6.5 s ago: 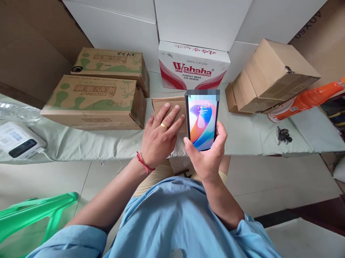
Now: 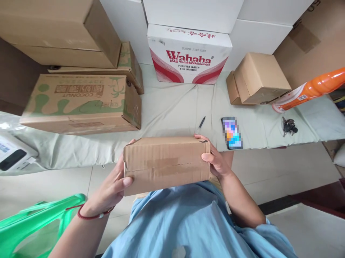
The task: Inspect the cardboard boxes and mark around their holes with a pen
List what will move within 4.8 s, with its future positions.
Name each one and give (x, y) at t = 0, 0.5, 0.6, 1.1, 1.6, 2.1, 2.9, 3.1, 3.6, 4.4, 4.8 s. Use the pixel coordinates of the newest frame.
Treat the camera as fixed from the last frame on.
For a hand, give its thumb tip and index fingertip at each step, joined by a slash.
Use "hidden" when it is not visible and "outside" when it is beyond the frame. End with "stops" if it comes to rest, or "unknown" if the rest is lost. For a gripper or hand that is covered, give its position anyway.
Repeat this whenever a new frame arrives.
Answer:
small brown cardboard box with a hole: (167, 165) (158, 155) (157, 153) (154, 149) (160, 148) (171, 138) (194, 125) (201, 125) (194, 125) (171, 125) (175, 120)
black smartphone: (232, 133) (231, 131) (231, 131) (254, 130) (257, 133) stops
black and clear pen: (202, 123) (202, 123) (202, 123) (202, 123) (204, 124) (230, 130) (233, 146) (241, 146) (248, 146) (244, 165) hidden
right hand: (202, 155)/(195, 137) (224, 137)/(247, 128) (224, 138)/(244, 128) (244, 137)/(264, 129) (207, 131)/(201, 124) (224, 127)/(224, 126) (223, 134)/(224, 133) (229, 133)/(228, 135) (226, 135)/(227, 135) (203, 159)/(204, 156) (207, 150)/(209, 145)

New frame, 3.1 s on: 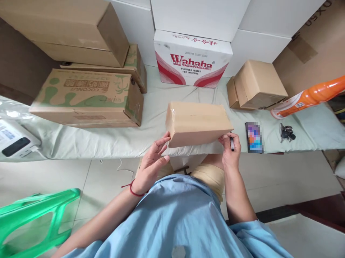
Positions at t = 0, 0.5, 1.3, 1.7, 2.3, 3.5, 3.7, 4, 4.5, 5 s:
small brown cardboard box with a hole: (198, 125) (192, 125) (170, 122) (174, 118) (186, 122) (196, 125) (199, 126) (197, 117) (201, 112) (195, 119)
black and clear pen: (232, 143) (237, 141) (224, 151) (218, 132) (217, 138) (224, 139) (230, 140) (228, 138) (223, 139) (227, 141)
left hand: (170, 155)/(171, 140) (165, 154)/(162, 140) (153, 149)/(143, 144) (151, 150)/(145, 140) (155, 146)/(153, 134) (164, 163)/(169, 149) (167, 168)/(173, 152) (166, 158)/(166, 142) (171, 157)/(172, 151) (166, 158)/(168, 151)
right hand: (226, 135)/(226, 137) (223, 136)/(224, 137) (198, 156)/(199, 153) (202, 149)/(204, 142) (214, 142)/(217, 140) (223, 143)/(230, 137) (228, 144)/(235, 137) (224, 145)/(230, 136) (217, 142)/(223, 136) (221, 146)/(226, 138)

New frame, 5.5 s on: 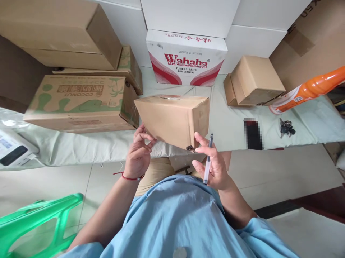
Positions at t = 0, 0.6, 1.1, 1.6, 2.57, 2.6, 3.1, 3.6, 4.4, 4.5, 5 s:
small brown cardboard box with a hole: (174, 122) (181, 123) (175, 125) (175, 123) stops
black and clear pen: (208, 159) (223, 144) (233, 144) (224, 145) (217, 132) (217, 131) (214, 132) (218, 133) (218, 136) (219, 136) (215, 136)
left hand: (151, 152)/(151, 143) (153, 153)/(153, 146) (173, 150)/(178, 147) (188, 144)/(195, 141) (191, 144)/(197, 138) (191, 145)/(197, 139) (192, 143)/(195, 141) stops
right hand: (195, 163)/(195, 152) (211, 147)/(215, 136) (232, 136)/(229, 143) (211, 142)/(211, 140) (204, 134)/(203, 140) (205, 134)/(203, 140) (203, 135)/(203, 140) (207, 136)/(207, 140) (207, 138)/(207, 141) stops

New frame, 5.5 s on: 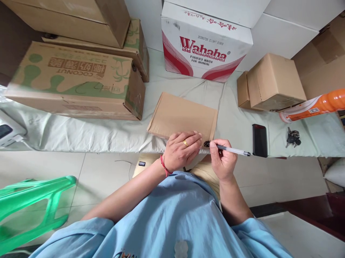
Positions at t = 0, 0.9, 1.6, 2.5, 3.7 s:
small brown cardboard box with a hole: (183, 119) (183, 119) (184, 109) stops
black smartphone: (260, 140) (260, 140) (259, 139) (250, 148) (212, 143)
black and clear pen: (230, 149) (226, 139) (216, 117) hidden hidden
left hand: (199, 146)/(205, 142) (199, 145)/(204, 142) (199, 130)/(203, 126) (183, 129)/(187, 118) (183, 129)/(188, 117)
right hand: (212, 144)/(210, 145) (217, 139)/(225, 149) (247, 147)/(265, 148) (241, 151)/(253, 150) (199, 152)/(222, 139)

